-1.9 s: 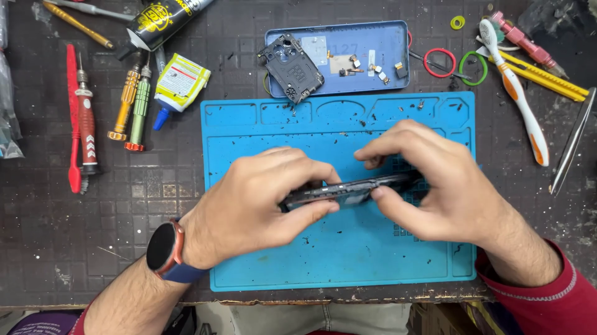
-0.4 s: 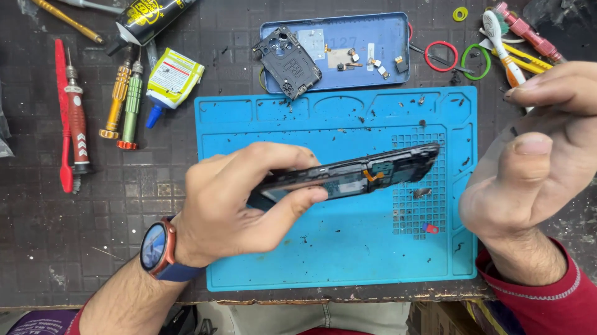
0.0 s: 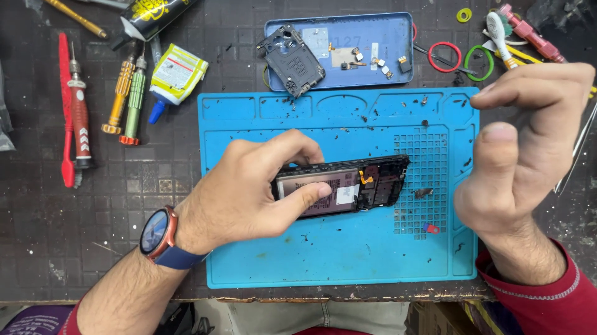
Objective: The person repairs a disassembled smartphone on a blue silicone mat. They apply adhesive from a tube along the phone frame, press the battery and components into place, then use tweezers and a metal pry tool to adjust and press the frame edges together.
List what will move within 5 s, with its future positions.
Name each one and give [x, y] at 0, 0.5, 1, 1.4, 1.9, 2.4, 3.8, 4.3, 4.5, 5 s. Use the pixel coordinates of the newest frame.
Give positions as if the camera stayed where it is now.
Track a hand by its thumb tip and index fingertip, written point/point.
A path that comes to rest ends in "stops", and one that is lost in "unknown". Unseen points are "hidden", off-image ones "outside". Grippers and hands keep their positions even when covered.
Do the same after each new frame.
black and silver glue tube: [159, 11] [159, 11] [159, 11] [159, 11] [159, 11] [159, 11] [149, 51] [134, 32] [192, 61] [380, 154]
black glue cap: [118, 41] [118, 41] [118, 41] [118, 41] [118, 41] [118, 41] hidden hidden hidden [297, 141]
left hand: [320, 189]/[314, 163] [323, 222]/[306, 167] [312, 241]/[310, 170] [311, 238]/[320, 165] [313, 240]/[318, 171] [317, 242]/[319, 173] [144, 65]/[131, 56] [121, 40]/[108, 40] [118, 35]/[111, 36] [306, 146]/[300, 126]
right hand: [494, 127]/[490, 106] [437, 105]/[443, 104] [416, 117]/[415, 115] [415, 117]/[415, 116] [410, 118]/[407, 119] [405, 123]/[406, 126] [391, 137]/[393, 140] [392, 135]/[393, 136] [392, 135]/[392, 132] [415, 159]/[415, 111]

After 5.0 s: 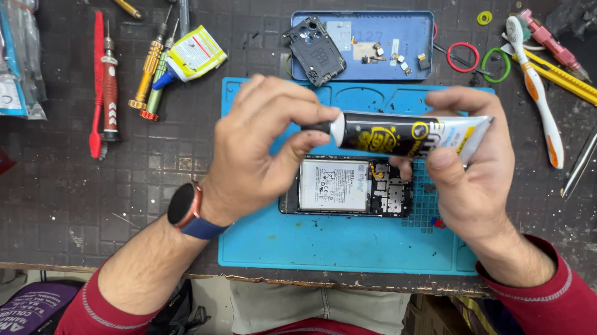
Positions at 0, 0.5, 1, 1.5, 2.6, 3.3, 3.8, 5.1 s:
black and silver glue tube: [409, 136] [412, 138] [435, 141] [435, 147] [432, 143] [429, 140] [448, 134] [456, 164]
black glue cap: [317, 128] [325, 133] [339, 156] [342, 166] [338, 161] [337, 163] [333, 162] [332, 156]
left hand: [326, 132]/[322, 110] [335, 148]/[332, 124] [347, 171]/[341, 149] [348, 177]/[346, 155] [342, 176]/[331, 157] [340, 176]/[327, 159] [338, 175]/[324, 160] [337, 165]/[321, 153]
right hand: [438, 152]/[439, 105] [445, 147]/[450, 123] [452, 148]/[427, 124] [429, 156]/[415, 127] [444, 149]/[441, 121] [445, 145]/[443, 123] [459, 144]/[453, 115] [429, 163]/[453, 140]

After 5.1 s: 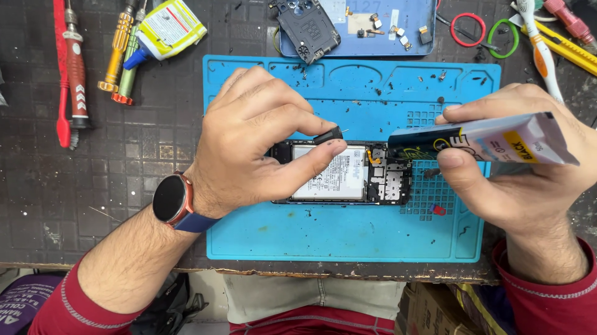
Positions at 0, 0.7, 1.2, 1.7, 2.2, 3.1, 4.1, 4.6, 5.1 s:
black and silver glue tube: [476, 141] [462, 140] [465, 140] [465, 140] [465, 142] [533, 109] [502, 149] [497, 149] [505, 151]
black glue cap: [328, 137] [327, 137] [326, 138] [326, 138] [324, 131] [321, 113] stops
left hand: [334, 147]/[316, 133] [331, 149]/[315, 132] [333, 148]/[314, 133] [334, 146]/[317, 134] [330, 143]/[314, 129] [320, 207]/[327, 138] [335, 195]/[336, 159] stops
right hand: [439, 142]/[467, 116] [424, 145]/[450, 119] [422, 147]/[449, 120] [426, 144]/[449, 120] [428, 148]/[453, 121] [544, 133]/[531, 114] [540, 163]/[504, 144] [525, 167]/[498, 138] [548, 157]/[507, 138]

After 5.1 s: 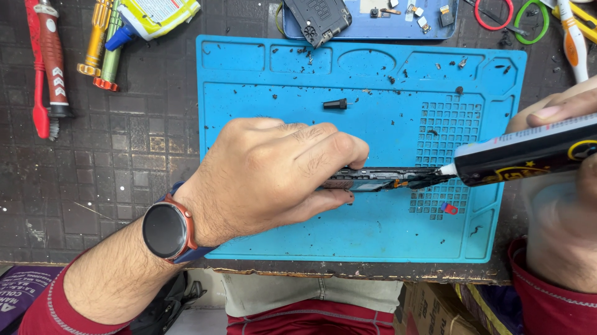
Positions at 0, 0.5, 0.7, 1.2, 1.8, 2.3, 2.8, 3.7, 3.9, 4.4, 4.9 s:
disassembled smartphone: [362, 180] [362, 180] [363, 180] [363, 178] [356, 162] stops
black and silver glue tube: [539, 151] [538, 154] [540, 152] [533, 152] [568, 72] [479, 73] [466, 74] [456, 76] [456, 75] [454, 73] [451, 79]
black glue cap: [336, 104] [336, 104] [336, 104] [336, 104] [336, 104] [327, 104] [326, 89] [324, 90] [324, 89] [323, 87] [323, 93]
left hand: [343, 196]/[351, 160] [344, 198]/[349, 160] [344, 198]/[349, 160] [342, 196]/[350, 158] [345, 179]/[339, 130] [333, 118]/[325, 101] [332, 102]/[317, 91] [330, 100]/[316, 91] [329, 101]/[315, 89] [327, 99]/[315, 88] [329, 104]/[315, 93]
right hand: [596, 160]/[538, 136] outside/[541, 137] outside/[544, 136] [584, 175]/[532, 141] outside/[559, 74] [498, 73]/[497, 61] [491, 67]/[484, 59] [478, 68]/[476, 61] [480, 67]/[477, 61] [478, 64]/[475, 59] [477, 71]/[476, 62]

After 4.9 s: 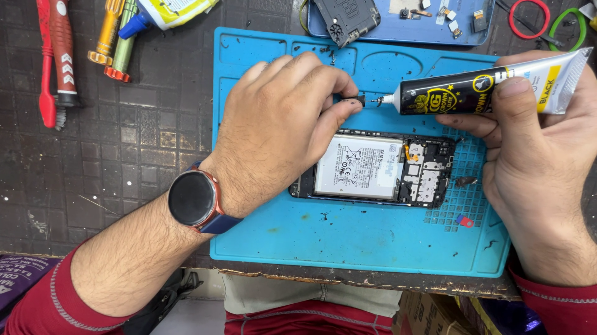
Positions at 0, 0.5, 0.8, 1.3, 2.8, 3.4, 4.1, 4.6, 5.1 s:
black and silver glue tube: [485, 89] [485, 89] [486, 89] [490, 104] hidden hidden hidden hidden hidden
black glue cap: [354, 99] [355, 100] [355, 100] [364, 111] hidden hidden hidden hidden hidden
left hand: [355, 109]/[341, 97] [355, 110]/[341, 98] [354, 109]/[342, 97] [359, 122]/[349, 107] [374, 194]/[368, 165] [373, 205]/[363, 179] [368, 199]/[356, 171] [367, 180]/[358, 151] [374, 169]/[366, 139]
right hand: [516, 83]/[513, 74] [516, 84]/[514, 73] [515, 84]/[510, 75] [520, 102]/[517, 90] outside [463, 41]/[457, 28] [402, 1]/outside [504, 41]/[516, 38] [450, 108]/[459, 101]

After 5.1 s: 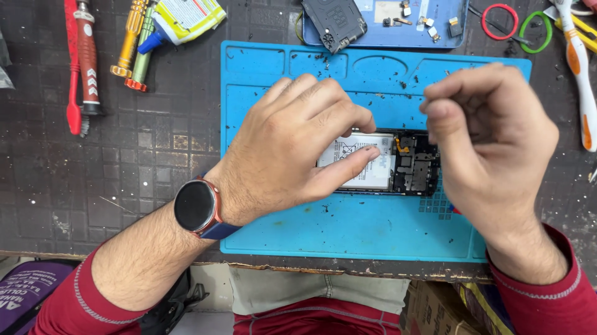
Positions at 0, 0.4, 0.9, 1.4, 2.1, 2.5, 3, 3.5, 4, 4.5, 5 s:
tiny phone component: [426, 105] [397, 135] [393, 142] [391, 169] [390, 156] [390, 155] [382, 162] [369, 169] [368, 173] [388, 157] [399, 160]
left hand: [370, 157]/[361, 131] [371, 152]/[366, 133] [373, 158]/[374, 142] [376, 174]/[377, 168] [376, 167]/[375, 149] [376, 166]/[376, 149] [370, 169]/[367, 156] [364, 182]/[347, 170] [352, 189]/[344, 177] [329, 149]/[311, 147] [286, 75]/[269, 48]
right hand: [434, 100]/[442, 94] [403, 142]/[417, 118] [401, 141]/[414, 138] [391, 169]/[403, 177] [390, 156]/[412, 150] [395, 156]/[415, 153] [384, 159]/[401, 153] [374, 167]/[383, 160] [377, 173]/[382, 171] [399, 158]/[398, 161] [412, 156]/[410, 159]

